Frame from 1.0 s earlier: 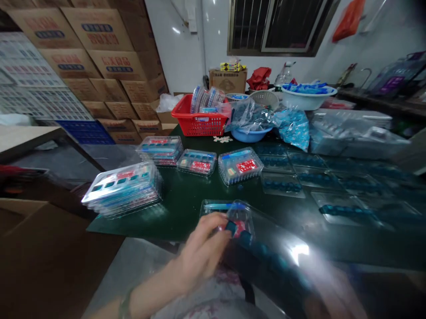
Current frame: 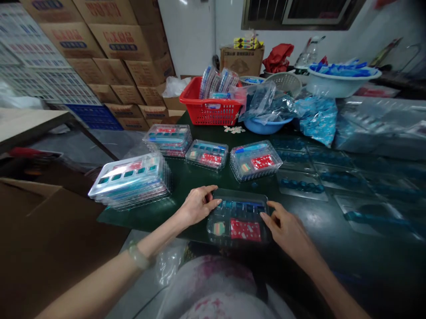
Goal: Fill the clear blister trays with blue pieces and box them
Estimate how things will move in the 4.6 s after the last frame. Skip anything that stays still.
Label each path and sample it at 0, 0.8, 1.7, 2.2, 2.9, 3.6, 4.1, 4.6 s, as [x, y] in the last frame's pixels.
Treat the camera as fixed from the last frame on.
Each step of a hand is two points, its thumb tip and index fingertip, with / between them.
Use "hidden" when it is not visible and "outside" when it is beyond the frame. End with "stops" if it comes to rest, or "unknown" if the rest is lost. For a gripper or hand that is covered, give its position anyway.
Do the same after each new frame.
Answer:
clear blister tray with red packet and blue pen: [238, 220] [239, 222] [208, 175] [210, 154] [208, 149] stops
clear blister lid with blue pieces: [238, 213] [238, 218] [208, 170] [210, 151] [208, 146] stops
clear blister tray with red packet and blue pen: [256, 159] [256, 159] [256, 159] [256, 159] [259, 153] [269, 224] [273, 233] [273, 233]
clear blister lid with blue pieces: [302, 185] [302, 185] [302, 185] [302, 185] [302, 185] [299, 182] [300, 197] [311, 210]
left hand: [220, 201]/[220, 189] [218, 207]/[216, 192] [202, 197]/[221, 157] [203, 167]/[222, 141] [260, 167]/[263, 138] [253, 258]/[276, 210] [256, 282]/[274, 268] [272, 264]/[273, 257]
right hand: [266, 213]/[266, 204] [264, 216]/[266, 201] [267, 218]/[269, 204] [268, 220]/[265, 210] [270, 216]/[265, 206] [310, 195]/[308, 198] [308, 214]/[306, 216] [315, 230]/[310, 230]

